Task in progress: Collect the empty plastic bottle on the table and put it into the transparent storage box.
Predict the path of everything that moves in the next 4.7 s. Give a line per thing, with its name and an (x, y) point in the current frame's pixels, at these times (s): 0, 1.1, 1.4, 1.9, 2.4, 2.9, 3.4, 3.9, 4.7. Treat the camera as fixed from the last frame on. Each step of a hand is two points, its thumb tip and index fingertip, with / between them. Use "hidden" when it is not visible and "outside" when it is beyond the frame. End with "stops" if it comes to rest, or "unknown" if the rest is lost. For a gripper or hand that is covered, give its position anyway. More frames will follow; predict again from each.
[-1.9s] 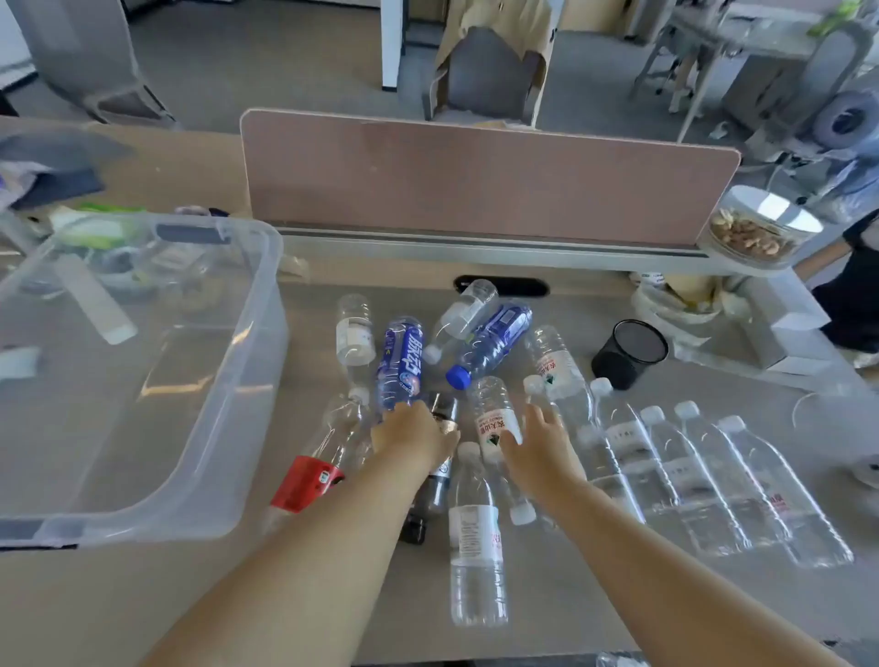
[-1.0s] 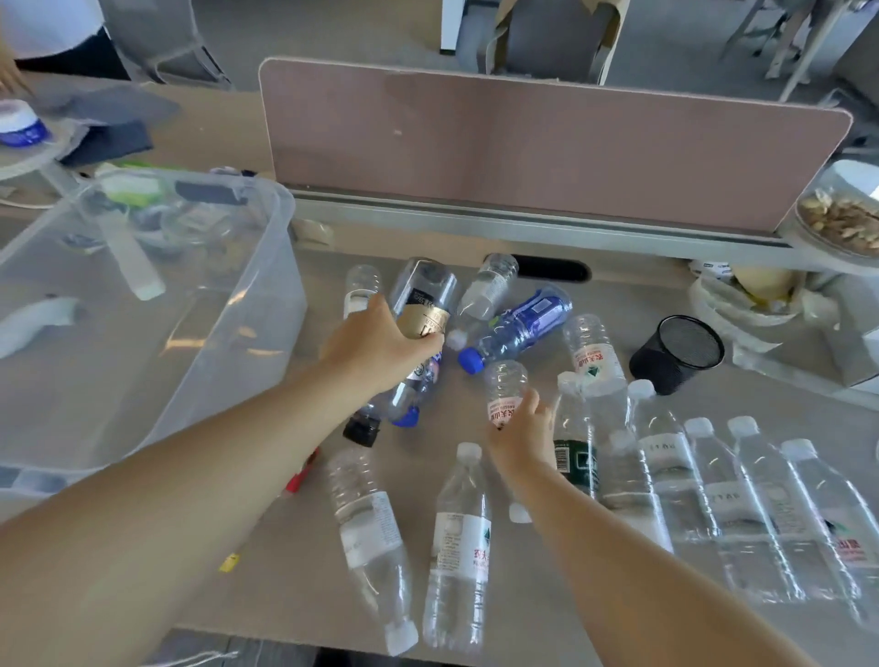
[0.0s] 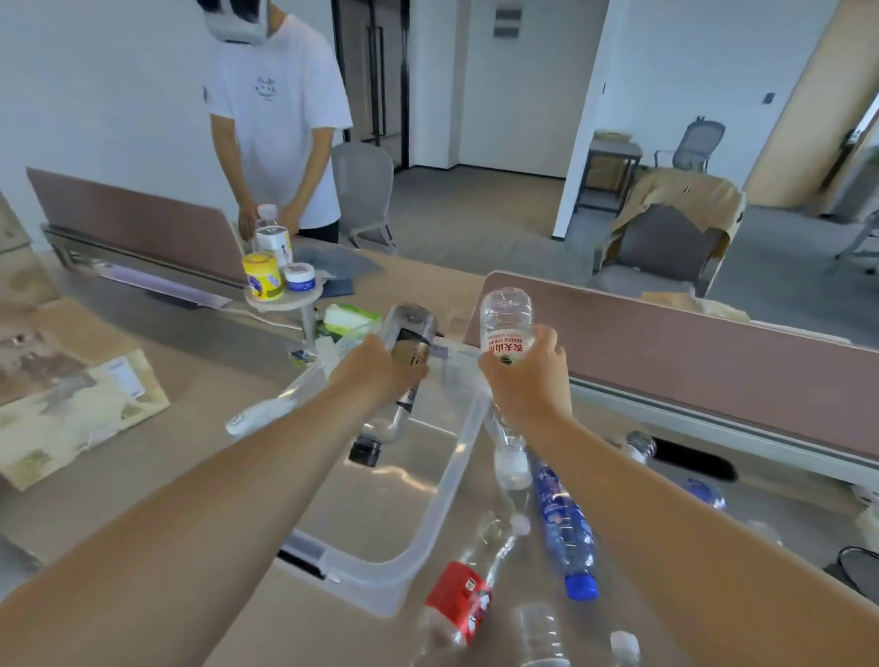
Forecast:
black-capped bottle with gold label: (396, 374) (368, 443) stops
clear bottle with red and white label: (508, 378) (439, 425) (427, 451) (416, 458) stops
clear bottle with white label: (543, 640) (543, 640) (543, 640) (543, 640) (543, 640) (543, 640) outside (590, 656) (313, 421)
clear bottle with white label: (625, 651) (625, 651) (625, 651) (625, 651) (625, 651) outside outside outside (409, 401)
left hand: (426, 361)/(376, 343) (387, 381)/(378, 372) (347, 331)/(340, 325) (395, 328)/(391, 311) (611, 525)/(616, 494) (613, 555)/(611, 525) (580, 654)/(533, 601) outside/(582, 613) (349, 420)/(316, 403)
right hand: (487, 356)/(522, 332) (412, 392)/(448, 378) (400, 423)/(437, 420) (441, 361)/(462, 349) (663, 625)/(691, 622) outside outside outside (415, 408)/(445, 403)

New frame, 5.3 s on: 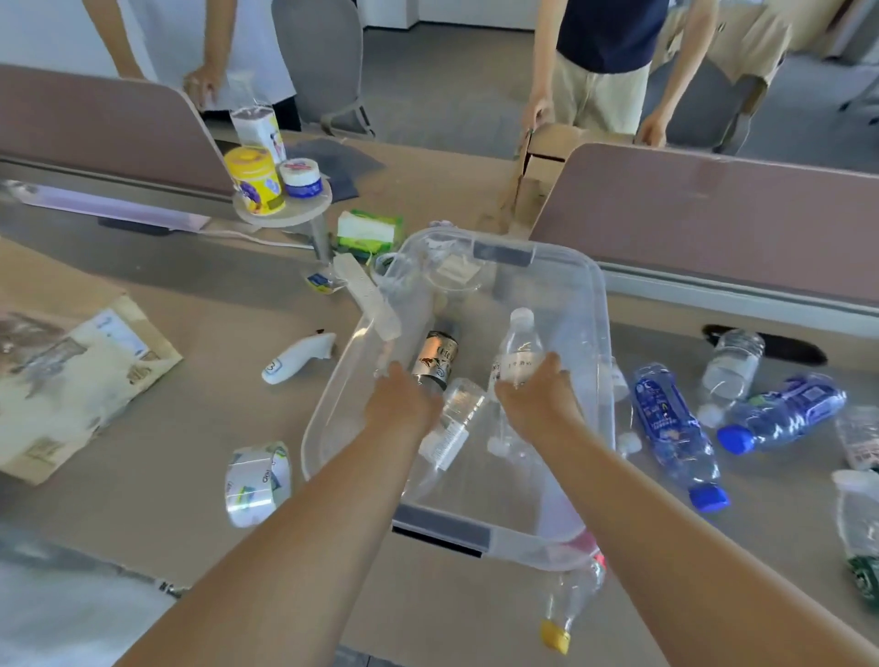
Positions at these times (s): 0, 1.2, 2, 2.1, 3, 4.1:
clear bottle with white label: (444, 437) (520, 447) hidden hidden hidden hidden
clear bottle with white label: (515, 378) (554, 443) hidden hidden hidden hidden
clear bottle with green label: outside outside outside outside (726, 273) (442, 434)
clear bottle with white label: outside outside outside outside (874, 410) (525, 384)
left hand: (433, 379)/(399, 371) outside outside/(850, 488) outside/(866, 456) (791, 263)/(710, 225) (451, 369)/(395, 342)
right hand: (504, 380)/(545, 356) outside outside outside (844, 352)/(868, 342) (503, 346)/(557, 320)

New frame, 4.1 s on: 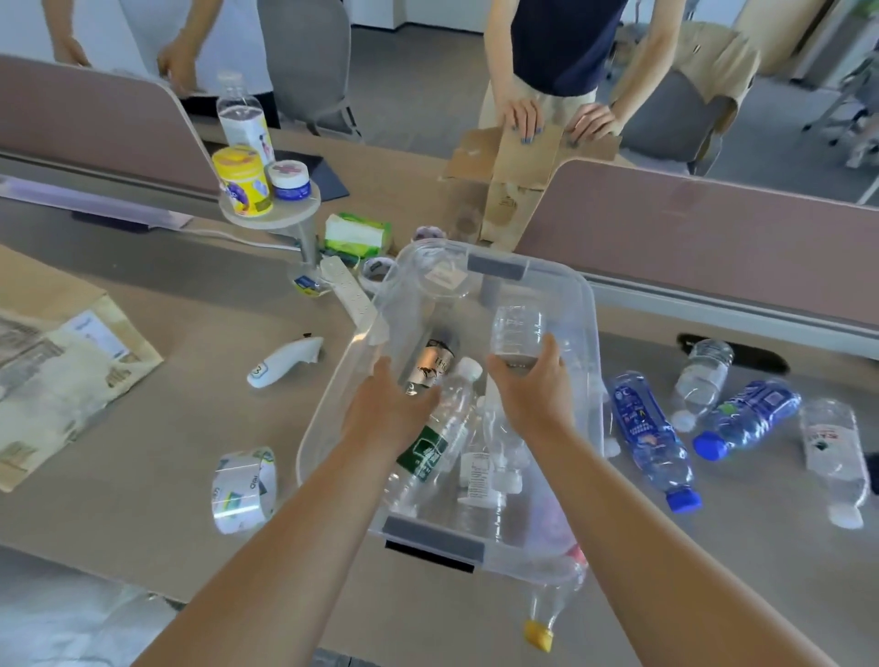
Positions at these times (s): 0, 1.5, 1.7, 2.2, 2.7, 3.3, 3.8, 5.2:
clear bottle with white label: (512, 392) hidden hidden hidden hidden hidden (582, 485) (582, 485)
clear bottle with red and white label: (834, 457) (834, 457) (834, 457) (834, 457) (805, 440) (691, 105) (375, 272) (432, 351)
clear bottle with white label: outside outside outside outside outside outside (514, 274) (498, 381)
left hand: (441, 377)/(385, 349) outside outside outside/(845, 435) (821, 472)/(787, 431) (750, 152)/(690, 118) (398, 326)/(354, 292) (448, 338)/(416, 325)
right hand: (492, 355)/(543, 330) outside outside outside outside outside (498, 314)/(548, 246) (552, 343)/(551, 324)

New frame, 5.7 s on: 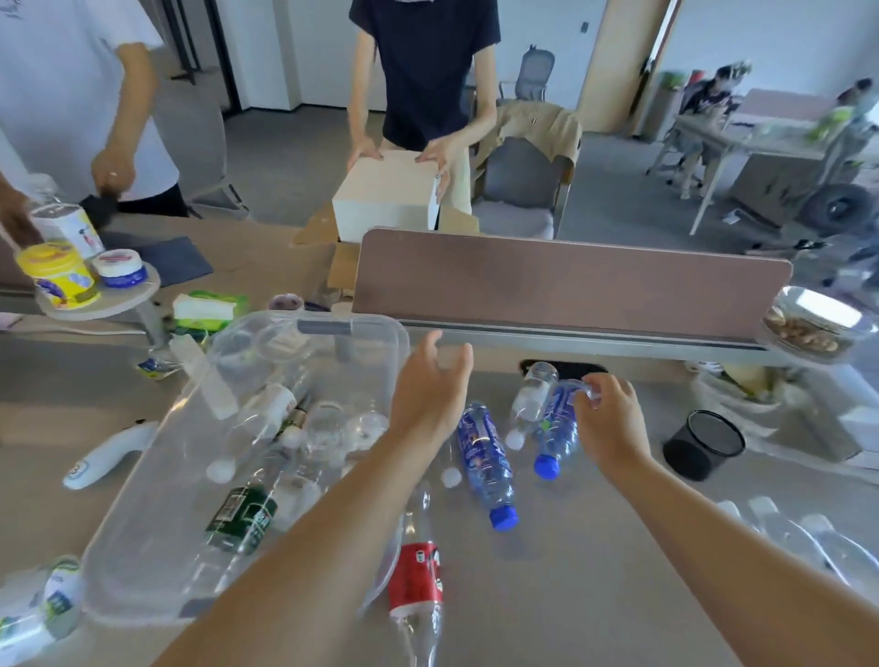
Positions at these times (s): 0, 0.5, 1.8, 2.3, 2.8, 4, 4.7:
blue-labelled bottle with blue cap: (485, 462) (493, 453) (380, 363) (262, 461) (252, 415) (295, 507) (295, 507)
blue-labelled bottle with blue cap: (559, 425) (559, 425) (528, 392) (404, 375) (353, 402) (361, 431) (361, 431)
left hand: (465, 342)/(441, 327) (521, 466)/(480, 421) (402, 366)/(364, 329) (289, 459)/(242, 428) (279, 429)/(207, 397) (384, 311)/(343, 272) (474, 385)/(442, 358)
right hand: (585, 394)/(581, 383) (652, 441)/(644, 428) (518, 389)/(538, 336) (383, 377)/(412, 306) (315, 401)/(367, 339) (465, 364)/(482, 339) (539, 395)/(553, 386)

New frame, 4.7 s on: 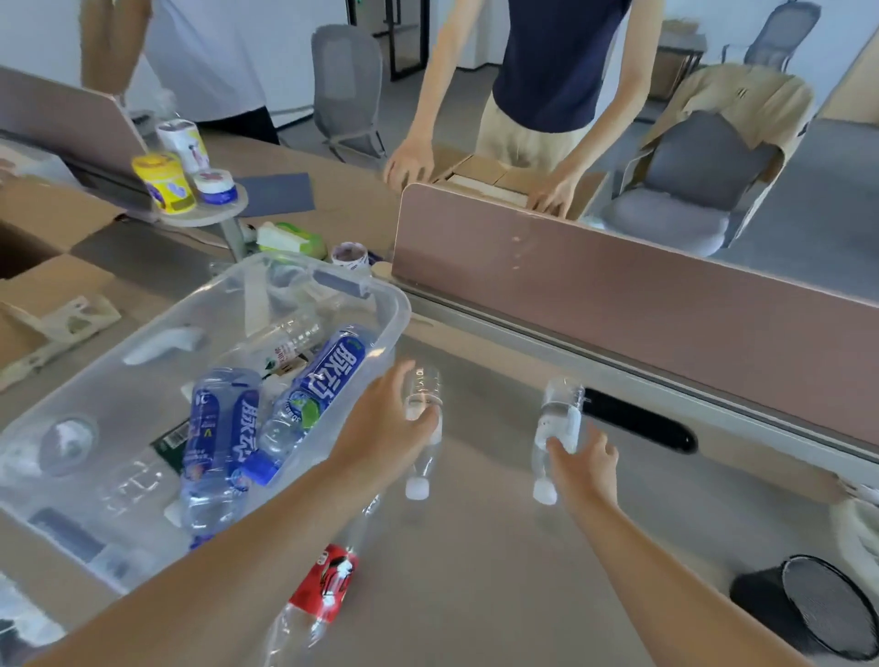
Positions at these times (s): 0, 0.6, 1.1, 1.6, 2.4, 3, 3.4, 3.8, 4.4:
clear bottle with white label: (423, 426) (426, 424) (494, 391) (224, 264) (274, 349) (274, 349) (274, 349) (274, 349) hidden
clear bottle with white label: (556, 435) (551, 439) (607, 397) (367, 295) (134, 394) stops
red-labelled cola bottle with yellow cap: (324, 582) (324, 582) (324, 582) (324, 582) (324, 582) (324, 582) (324, 582) (367, 594) outside
left hand: (435, 399)/(416, 353) (465, 412)/(435, 372) (509, 413)/(495, 352) (205, 299)/(166, 228) (118, 352)/(101, 295) (355, 422)/(366, 346) (372, 579)/(367, 497) (381, 641)/(364, 567) outside
right hand: (552, 438)/(583, 433) (531, 471)/(573, 435) (579, 438)/(623, 395) (323, 340)/(377, 302) (230, 370)/(296, 332) (440, 528)/(487, 506) (463, 555)/(496, 521) outside/(643, 629) outside

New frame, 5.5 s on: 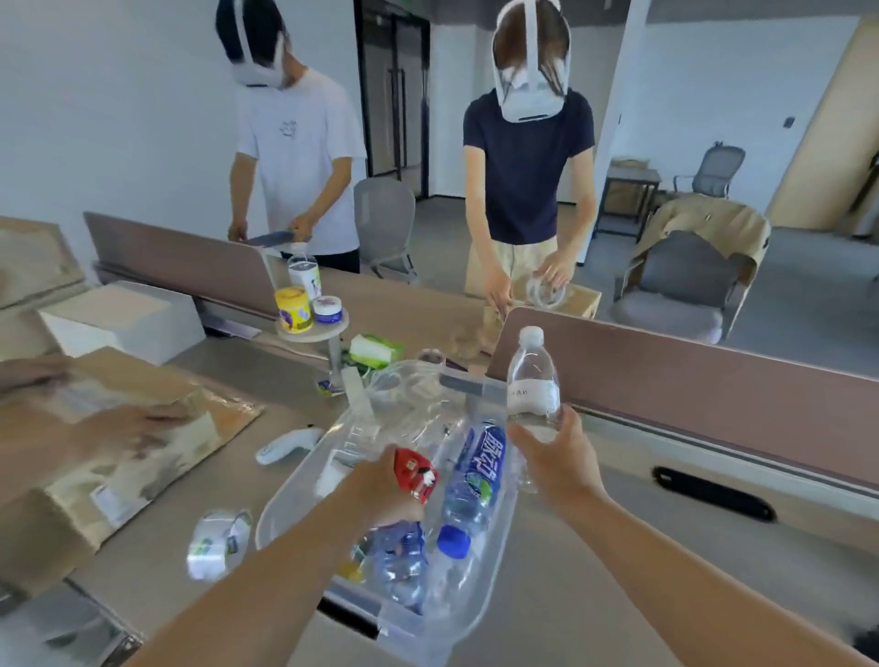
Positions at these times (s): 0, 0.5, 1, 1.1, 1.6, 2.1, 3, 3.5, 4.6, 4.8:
red-labelled cola bottle with yellow cap: (409, 476) (420, 499) stops
clear bottle with white label: (532, 399) (472, 430) (470, 440) stops
clear bottle with red, white and green label: outside outside outside outside outside outside (799, 482) (373, 427) (293, 481) (293, 481)
clear bottle with red, white and green label: outside outside outside outside outside outside outside (500, 399) (467, 465) (467, 465)
left hand: (423, 509)/(400, 455) (384, 392)/(365, 376) (586, 412)/(573, 384) (677, 455)/(659, 421) outside outside (771, 486)/(717, 444) (400, 442)/(369, 388) (397, 410)/(387, 389) (466, 422)/(456, 402)
right hand: (512, 425)/(539, 409) (463, 429)/(489, 421) (678, 501)/(698, 495) (792, 572)/(806, 564) outside outside outside (479, 424)/(509, 413) (476, 456)/(509, 466) (545, 491)/(568, 499)

